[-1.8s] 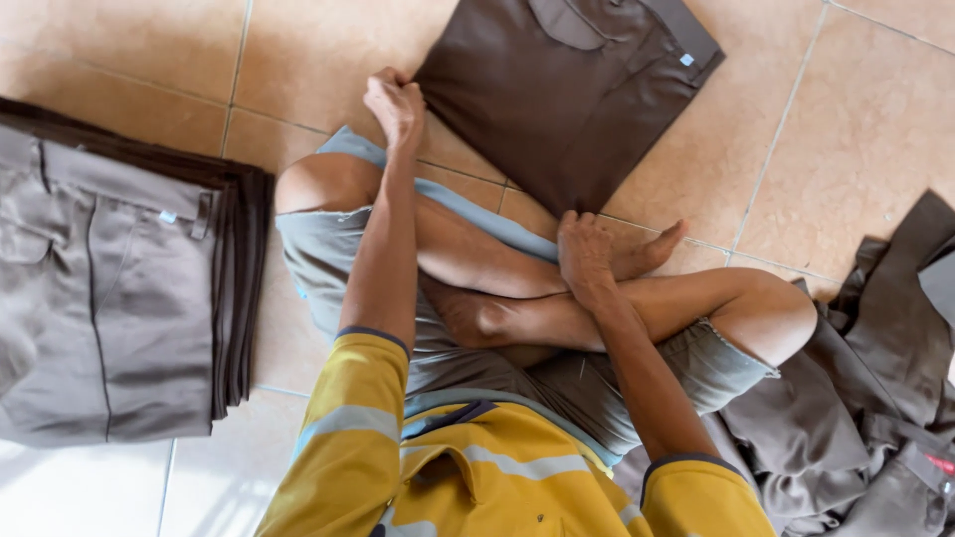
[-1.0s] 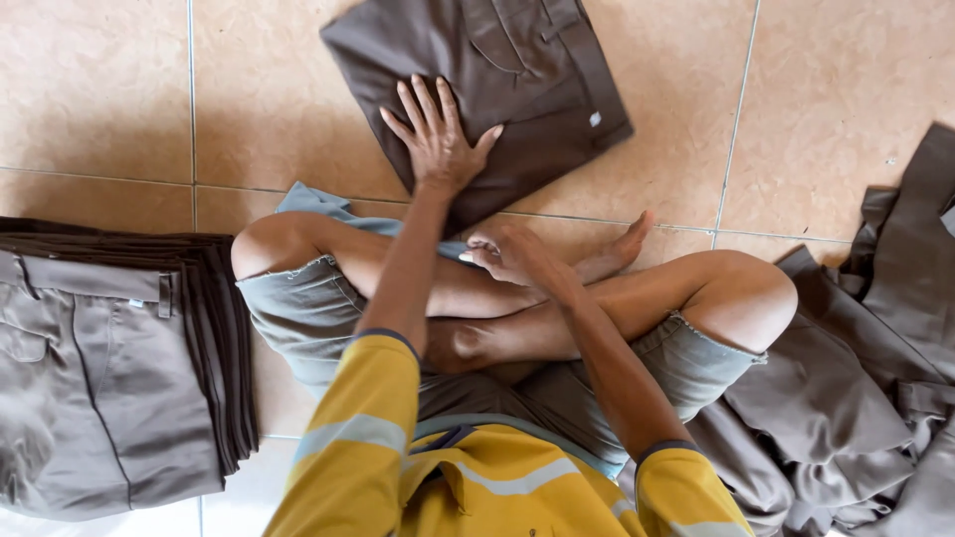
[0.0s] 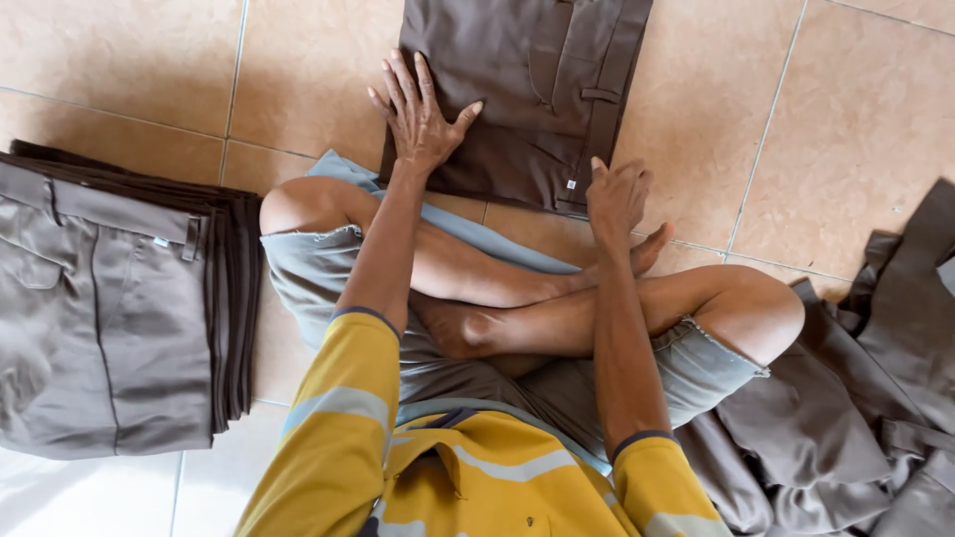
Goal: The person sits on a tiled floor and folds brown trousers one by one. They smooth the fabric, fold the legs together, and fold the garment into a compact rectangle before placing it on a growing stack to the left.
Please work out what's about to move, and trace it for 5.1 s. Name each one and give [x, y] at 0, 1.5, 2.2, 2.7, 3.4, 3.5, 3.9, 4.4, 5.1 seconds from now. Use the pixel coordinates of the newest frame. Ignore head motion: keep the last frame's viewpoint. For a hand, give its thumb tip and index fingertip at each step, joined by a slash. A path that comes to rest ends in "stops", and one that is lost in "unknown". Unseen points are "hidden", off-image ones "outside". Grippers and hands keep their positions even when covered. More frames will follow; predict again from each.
brown trousers: [516, 90] [519, 99] [523, 110] [525, 101] [418, 135] [340, 147] outside [34, 334] [70, 271]
left hand: [481, 108]/[413, 61] [473, 137]/[407, 85] [431, 104]/[402, 90] [436, 105]/[403, 87] [319, 155]/[322, 139] [228, 187]/[227, 173] outside [70, 422]/[28, 460] [131, 352]/[60, 375]
right hand: [595, 165]/[615, 178] [550, 187]/[597, 155] [599, 158]/[613, 161] [599, 151]/[621, 151] [553, 113]/[556, 113] [482, 95]/[496, 103] outside [97, 188]/[85, 177] [195, 156]/[189, 103]

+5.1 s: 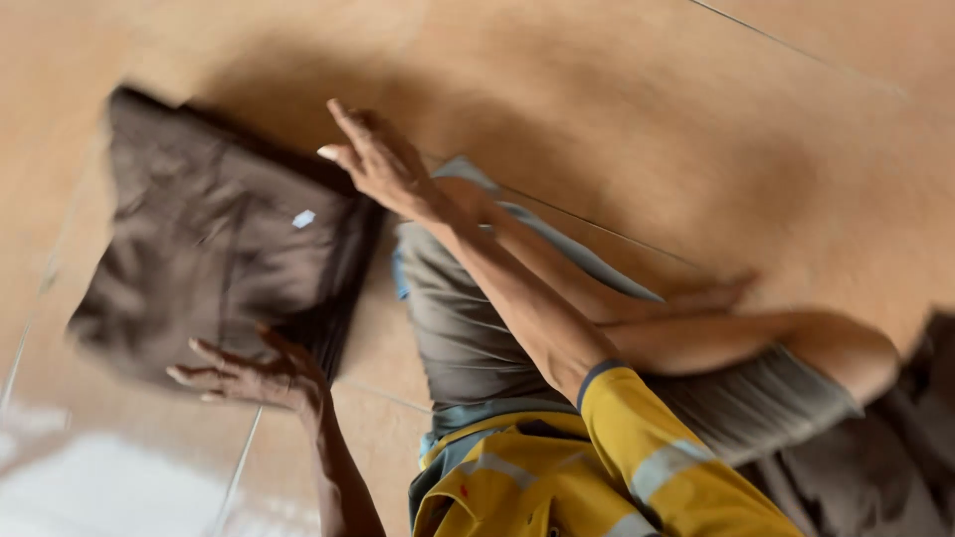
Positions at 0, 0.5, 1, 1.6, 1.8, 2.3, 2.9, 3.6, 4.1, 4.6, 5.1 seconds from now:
brown trousers: [865, 470] [865, 470] [865, 470] [821, 436] [868, 450] [887, 423] [892, 251] [646, 185] [650, 120] [600, 119] [539, 88]
left hand: [256, 324]/[195, 342] [665, 206]/[637, 135] outside [922, 505]/outside outside [928, 407]/[952, 387] outside/[943, 152] [521, 149]/[506, 146] [538, 151]/[517, 159] [530, 145]/[503, 157] unknown
right hand: [329, 150]/[334, 103] [815, 224]/[869, 207] outside [953, 515]/outside [936, 501]/[945, 522] [893, 471]/outside outside [684, 228]/[752, 170] [686, 143]/[709, 94] [660, 204]/[674, 167] [468, 251]/[478, 210]

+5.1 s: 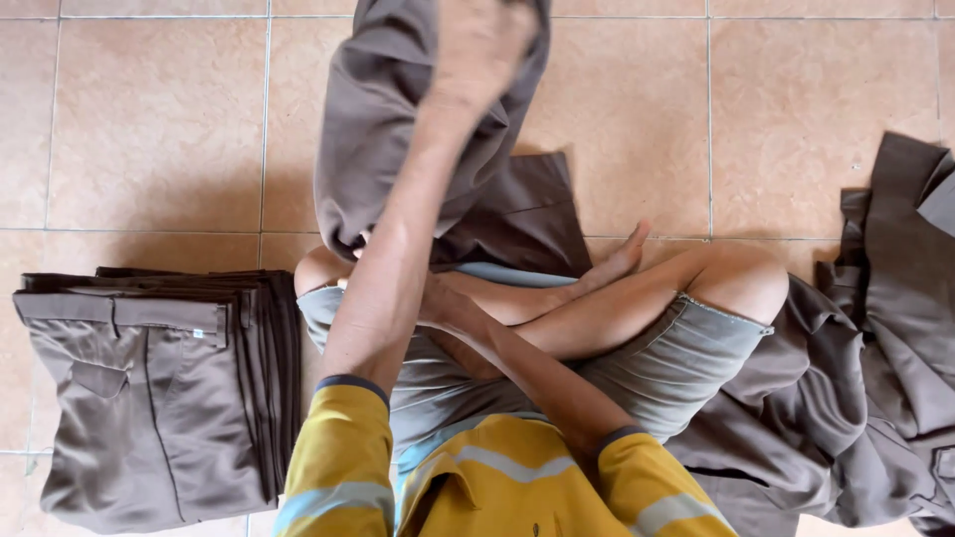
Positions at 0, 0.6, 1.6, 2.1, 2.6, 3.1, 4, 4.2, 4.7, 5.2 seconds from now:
brown trousers: [440, 134] [507, 169] [472, 179] [468, 169] [473, 168] [465, 178] [495, 198] [505, 198] [501, 195] [477, 193]
right hand: [390, 301]/[393, 261] [524, 241]/[533, 198] [581, 206]/[580, 222] [513, 235]/[548, 222] [535, 225]/[527, 223] [569, 205]/[586, 190] [612, 219]/[596, 198] [572, 308]/[602, 219] [604, 266]/[607, 256] [590, 255]/[595, 248]

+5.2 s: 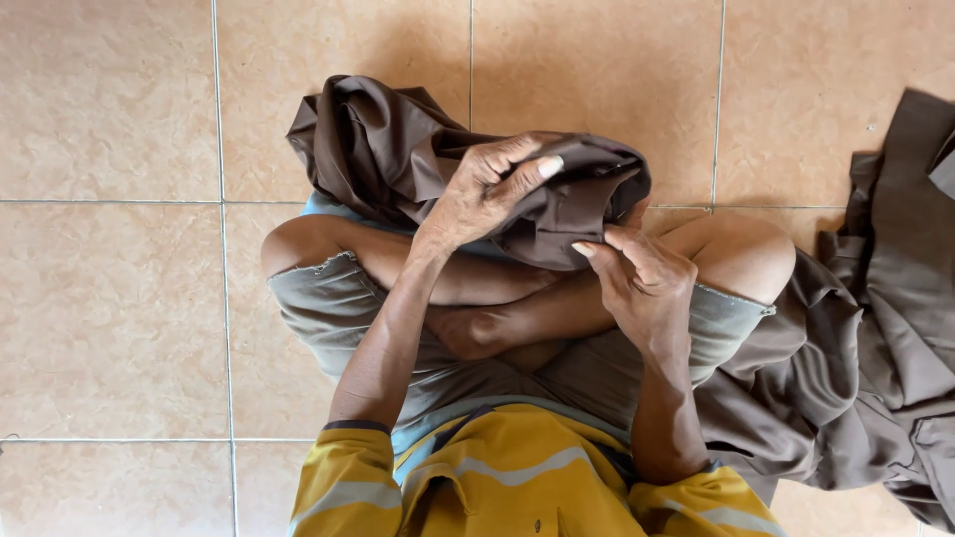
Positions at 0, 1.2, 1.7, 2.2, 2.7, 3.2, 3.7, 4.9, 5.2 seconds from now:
brown trousers: [463, 172] [505, 61] [493, 88] [505, 95] [506, 100] [502, 99] [485, 102] [506, 104] [503, 110]
left hand: [557, 167]/[576, 149] [390, 3]/[393, 20] [291, 154]/[311, 167] [293, 157]/[311, 179] [291, 160]/[310, 178] [292, 155]/[293, 166] [279, 164]/[285, 168] [281, 163]/[284, 165] [281, 168]/[272, 178]
right hand: [591, 243]/[597, 235] [499, 176]/[496, 177] [541, 195]/[558, 168] [639, 112]/[648, 67] [654, 120]/[653, 98] [690, 135]/[702, 135] [732, 72]/[737, 75] [650, 88]/[660, 59] [630, 121]/[662, 79]

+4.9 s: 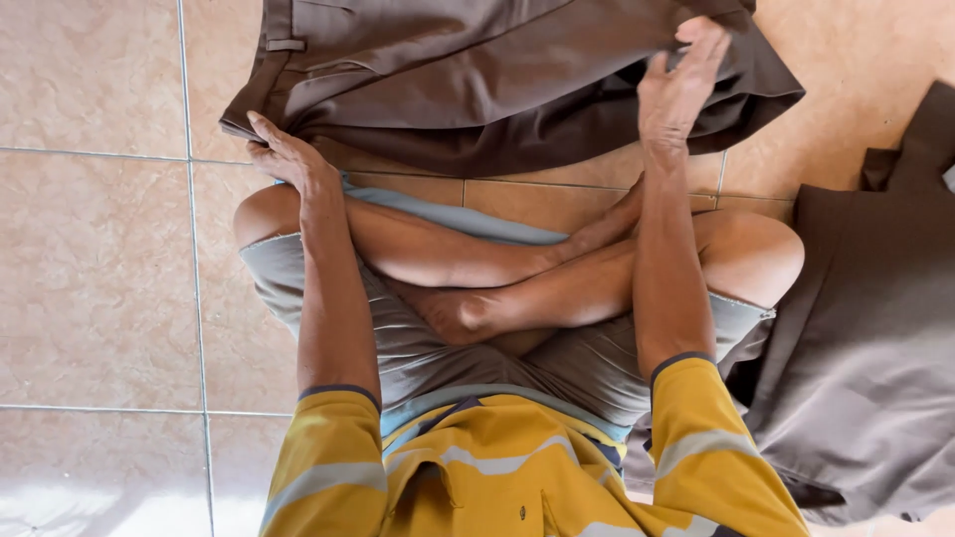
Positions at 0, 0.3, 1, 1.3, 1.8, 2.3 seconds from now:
brown trousers: [507, 72] [503, 78] [467, 102] [460, 111] [453, 113] [454, 105]
left hand: [253, 121]/[257, 123] [253, 126]/[244, 137] [157, 81]/[187, 95] [163, 110]/[191, 113] [161, 117]/[189, 121] [169, 119]/[191, 120]
right hand: [667, 66]/[681, 34] [640, 100]/[679, 56] [517, 212]/[537, 220] [572, 143]/[569, 110] [662, 110]/[644, 90] [562, 55]/[541, 27]

